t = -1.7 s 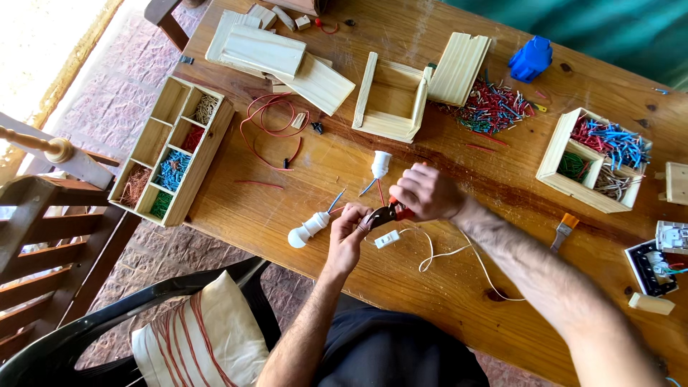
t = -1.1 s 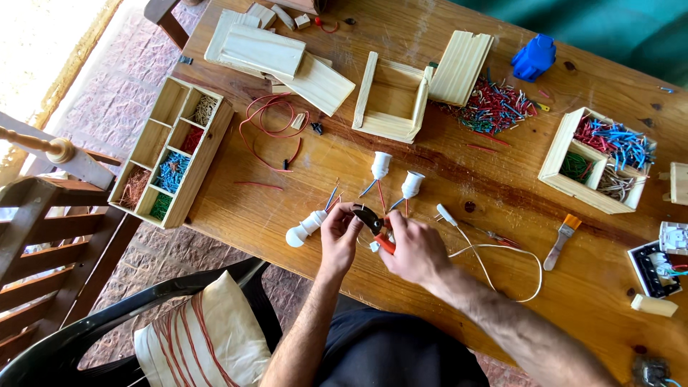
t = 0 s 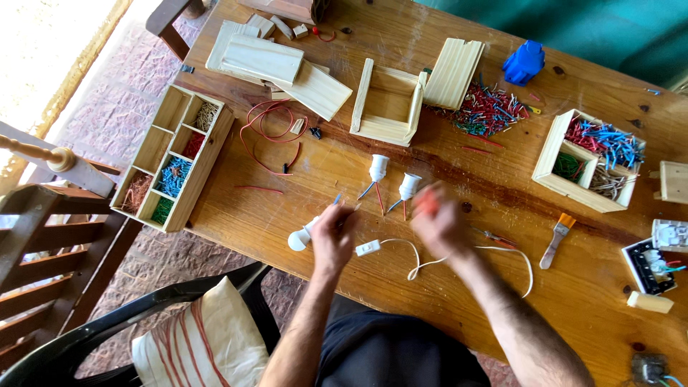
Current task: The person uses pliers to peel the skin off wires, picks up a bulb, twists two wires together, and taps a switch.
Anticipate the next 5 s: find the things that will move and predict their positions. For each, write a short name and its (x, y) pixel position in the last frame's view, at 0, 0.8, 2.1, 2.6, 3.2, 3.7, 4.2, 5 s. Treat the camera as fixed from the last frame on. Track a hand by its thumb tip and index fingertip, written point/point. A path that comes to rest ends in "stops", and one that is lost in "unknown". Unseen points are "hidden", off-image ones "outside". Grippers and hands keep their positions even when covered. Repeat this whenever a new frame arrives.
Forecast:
orange-handled cutting pliers: (427, 202) (393, 230) (390, 229) (406, 219) (389, 225) (387, 228) (386, 228) (401, 215)
white cord with inline switch and plug: (368, 248) (376, 246) (380, 250) stops
left hand: (356, 212)/(357, 215) (367, 215)/(370, 214) (376, 219)/(378, 217) (369, 214)/(366, 209) (369, 215)/(371, 211) (365, 218)/(373, 219) (364, 217)/(373, 221) (356, 212)/(365, 215)
right hand: (418, 209)/(419, 203) (399, 254)/(398, 244) (390, 246)/(397, 221) (410, 238)/(411, 209) (390, 244)/(391, 214) (392, 248)/(389, 217) (393, 247)/(389, 217) (401, 242)/(405, 207)

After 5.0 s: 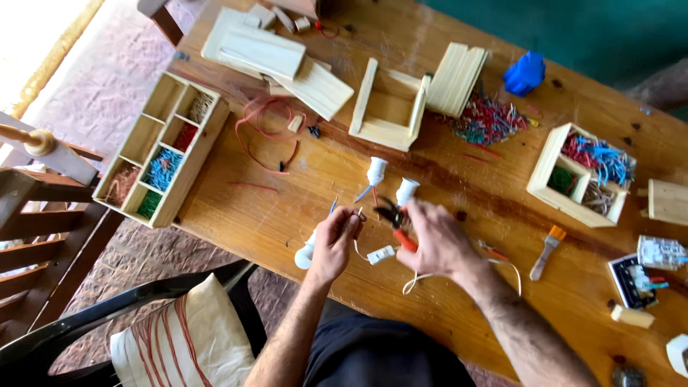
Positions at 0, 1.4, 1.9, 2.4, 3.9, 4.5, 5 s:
orange-handled cutting pliers: (400, 223) (404, 208) (396, 230) (400, 241) (393, 238) (391, 238) (392, 229)
left hand: (355, 217)/(363, 220) (364, 230)/(373, 236) (357, 219)/(367, 227) (362, 220)/(371, 227) (366, 221)/(373, 236) (364, 220)/(368, 239) (364, 221)/(364, 243)
right hand: (398, 249)/(403, 215) (400, 225)/(405, 208) (399, 252)/(399, 230) (403, 262)/(393, 252) (403, 259)/(389, 237) (393, 253)/(386, 228) (395, 245)/(388, 226)

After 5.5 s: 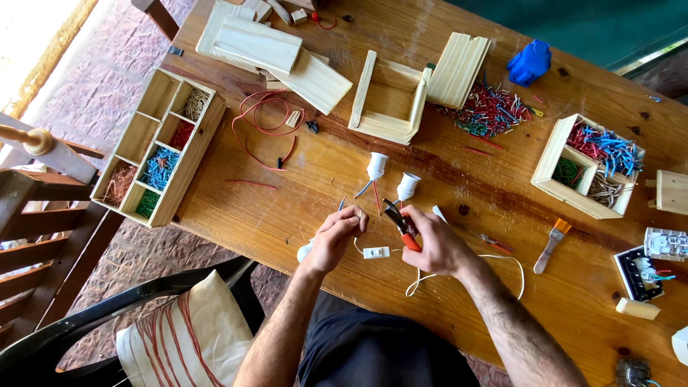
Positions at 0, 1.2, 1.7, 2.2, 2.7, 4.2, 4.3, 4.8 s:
orange-handled cutting pliers: (406, 230) (401, 239) (488, 195) (434, 228) (406, 236) (404, 234) (403, 234) (399, 234)
white cord with inline switch and plug: (375, 253) (378, 249) (389, 247) (381, 245) stops
left hand: (358, 219)/(361, 232) (366, 219)/(364, 234) (364, 217)/(366, 231) (366, 214)/(367, 228) (374, 217)/(373, 234) (372, 213)/(378, 218) stops
right hand: (407, 249)/(402, 231) (407, 257)/(407, 252) (469, 208)/(468, 201) (438, 253)/(431, 236) (413, 255)/(406, 246) (409, 246)/(405, 233) (405, 244)/(403, 231) (399, 247)/(396, 230)

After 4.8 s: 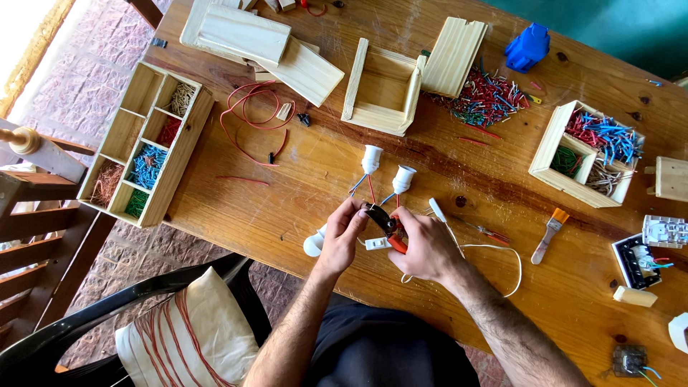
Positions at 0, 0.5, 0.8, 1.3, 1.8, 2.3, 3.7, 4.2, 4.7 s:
orange-handled cutting pliers: (392, 231) (392, 232) (401, 211) (417, 229) (418, 212) (469, 178) (485, 175) stops
white cord with inline switch and plug: (377, 244) (379, 244) (379, 242) (373, 244) (378, 244) (375, 246) (378, 246) (383, 248) (392, 244)
white bulb in wired socket: (315, 243) (315, 243) (315, 243) (315, 243) (315, 243) (315, 243) hidden (335, 232) (329, 258)
left hand: (365, 210)/(370, 215) (368, 209)/(371, 213) (372, 217)/(375, 221) (363, 211)/(367, 216) (380, 227)/(380, 232) (376, 229)/(376, 234) (363, 238)/(363, 237) (346, 219)/(331, 203) (352, 215)/(353, 209)
right hand: (393, 244)/(390, 226) (392, 248)/(391, 228) (401, 226)/(403, 215) (413, 246)/(402, 225) (380, 221)/(400, 214) (432, 176)/(455, 174) (371, 255)/(367, 230) (394, 224)/(391, 218) (406, 207)/(398, 204)

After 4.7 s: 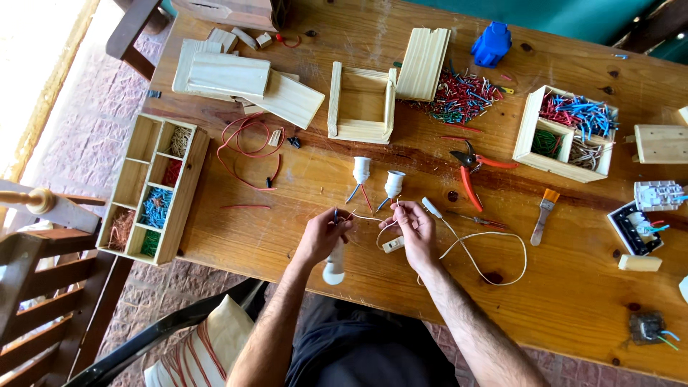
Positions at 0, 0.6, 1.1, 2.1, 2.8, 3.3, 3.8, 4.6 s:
white cord with inline switch and plug: (393, 244) (391, 234) (413, 236) (413, 235) (390, 242) (385, 241) (401, 241) (380, 252)
white bulb in wired socket: (334, 264) (286, 258) (290, 255) (292, 254) (291, 252) (289, 251) (288, 252) (283, 242)
left hand: (352, 223)/(353, 217) (331, 222)/(330, 218) (332, 217)/(334, 215) (338, 226)/(338, 218) (335, 227)/(336, 217) (332, 218)/(334, 212) (329, 220)/(334, 213) (338, 220)/(340, 207)
right hand: (401, 207)/(393, 206) (359, 228)/(367, 207) (362, 227)/(358, 222) (360, 236)/(354, 231) (365, 238)/(364, 229) (366, 244)/(367, 229) (349, 222)/(346, 216) (352, 220)/(354, 212)

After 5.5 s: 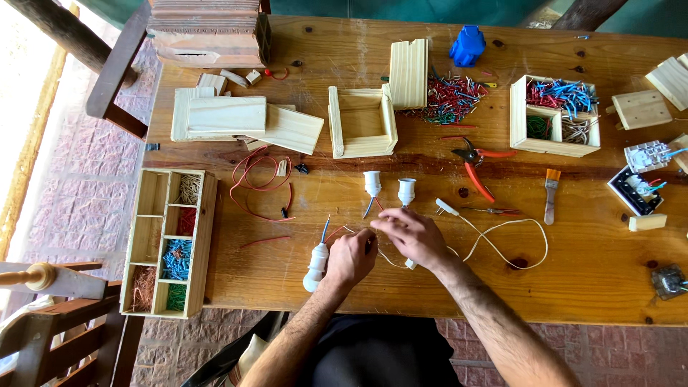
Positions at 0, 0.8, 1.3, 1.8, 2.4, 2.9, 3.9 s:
left hand: (375, 242)/(372, 241) (371, 236)/(372, 232) (372, 244)/(370, 235) (370, 247)/(365, 235) (366, 233)/(365, 234) (357, 234)/(360, 235) (388, 242)/(387, 237)
right hand: (388, 229)/(372, 222) (378, 238)/(376, 238) (374, 242)/(373, 240) (370, 240)/(373, 222) (370, 260)/(370, 256) (391, 263)/(393, 263) (393, 237)/(397, 230)

